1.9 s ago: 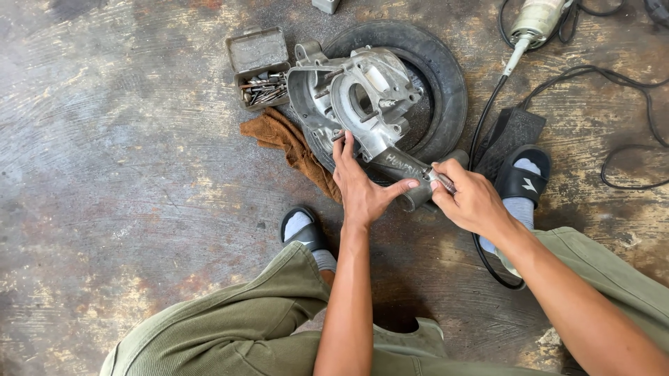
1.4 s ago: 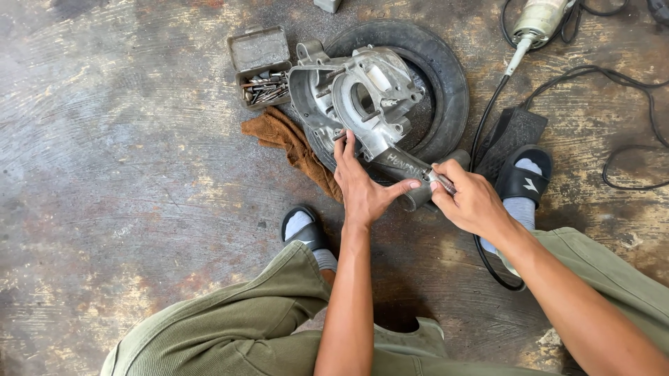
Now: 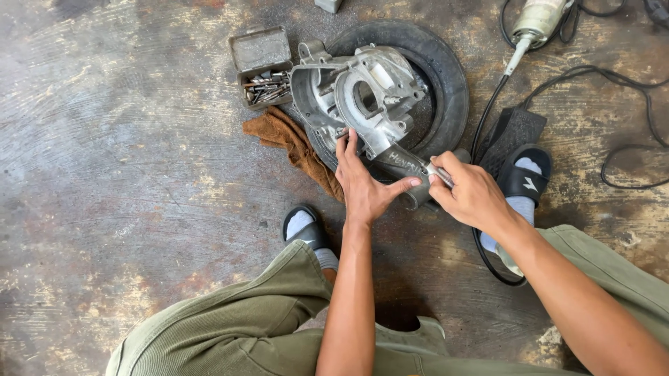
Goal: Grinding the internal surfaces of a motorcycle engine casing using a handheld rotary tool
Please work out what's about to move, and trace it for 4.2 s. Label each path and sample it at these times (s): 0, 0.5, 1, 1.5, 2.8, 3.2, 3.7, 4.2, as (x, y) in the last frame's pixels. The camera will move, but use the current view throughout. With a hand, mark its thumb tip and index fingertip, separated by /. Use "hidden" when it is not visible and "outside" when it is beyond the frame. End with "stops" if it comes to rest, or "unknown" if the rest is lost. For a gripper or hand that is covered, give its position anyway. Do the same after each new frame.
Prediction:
aluminum engine casing: (360, 101) (362, 102) (362, 100) (360, 98) (364, 94) (364, 95) (365, 76) (352, 90)
rotary tool handpiece with flexible shaft: (439, 174) (453, 173) (476, 169) (478, 161) (455, 100) (482, 89) (484, 117) (457, 119)
left hand: (421, 186)/(351, 131) (400, 148)/(356, 128) (401, 130)/(355, 122) (410, 125)/(357, 120) (347, 144)/(350, 157) (379, 117)/(351, 146) (372, 120)/(335, 131) (362, 133)/(337, 141)
right hand: (433, 179)/(434, 166) (450, 181)/(449, 163) (480, 173)/(478, 155) (482, 164)/(482, 146) (417, 110)/(449, 93) (447, 87)/(470, 77) (472, 101)/(477, 104) (448, 104)/(451, 108)

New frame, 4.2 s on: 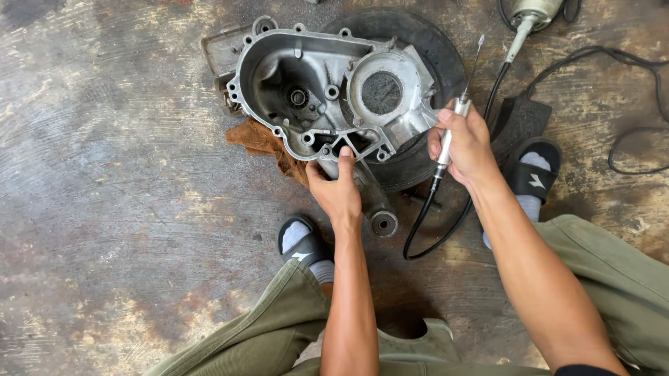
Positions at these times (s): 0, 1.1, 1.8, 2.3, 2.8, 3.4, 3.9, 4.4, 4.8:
aluminum engine casing: (334, 99) (340, 108) (323, 109) (335, 110) (340, 117) (351, 114) (357, 121) (340, 122) (352, 124)
rotary tool handpiece with flexible shaft: (454, 125) (441, 130) (453, 159) (430, 137) (420, 141) (453, 142) (501, 142) (527, 150) (528, 147)
left hand: (349, 147)/(324, 153) (377, 157)/(337, 163) (371, 159)/(322, 163) (376, 161)/(329, 162) (380, 166)/(337, 167) (386, 187)/(337, 174) (383, 210)/(364, 175) (393, 206)/(350, 183) (401, 209)/(362, 185)
right hand: (443, 109)/(446, 112) (441, 109)/(438, 114) (446, 167)/(443, 153) (400, 129)/(432, 123) (399, 145)/(427, 135) (423, 141)/(455, 130) (467, 128)/(510, 122) (487, 133)/(540, 132) (490, 136)/(539, 135)

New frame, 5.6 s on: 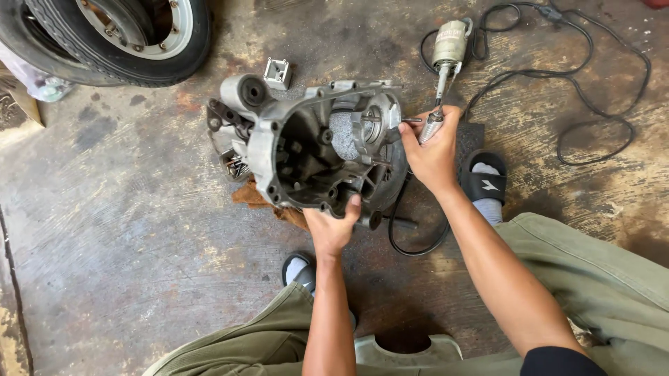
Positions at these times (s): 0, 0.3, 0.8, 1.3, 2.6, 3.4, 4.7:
aluminum engine casing: (314, 146) (310, 148) (302, 153) (294, 151) (344, 146) (337, 143) (337, 144)
rotary tool handpiece with flexible shaft: (432, 126) (427, 128) (402, 157) (380, 182) (417, 189) (402, 201) (406, 200)
left hand: (362, 200)/(332, 178) (364, 202)/(333, 183) (348, 200)/(309, 185) (342, 184)/(297, 183) (381, 197)/(338, 181) (373, 193)/(334, 176) (372, 196)/(333, 177)
right hand: (406, 126)/(430, 117) (399, 129)/(425, 117) (390, 155)/(398, 141) (374, 182)/(382, 173) (415, 196)/(421, 186) (399, 202)/(406, 196) (398, 202)/(405, 197)

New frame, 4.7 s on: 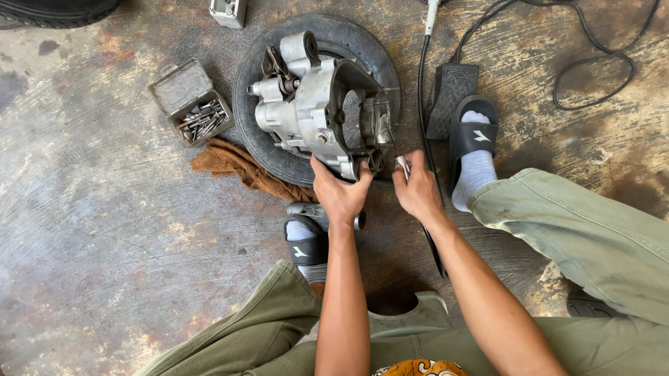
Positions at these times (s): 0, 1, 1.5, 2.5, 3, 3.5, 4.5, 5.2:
rotary tool handpiece with flexible shaft: (402, 166) (403, 163) (405, 162) (405, 160) (406, 161) (407, 160) (411, 158) (412, 157)

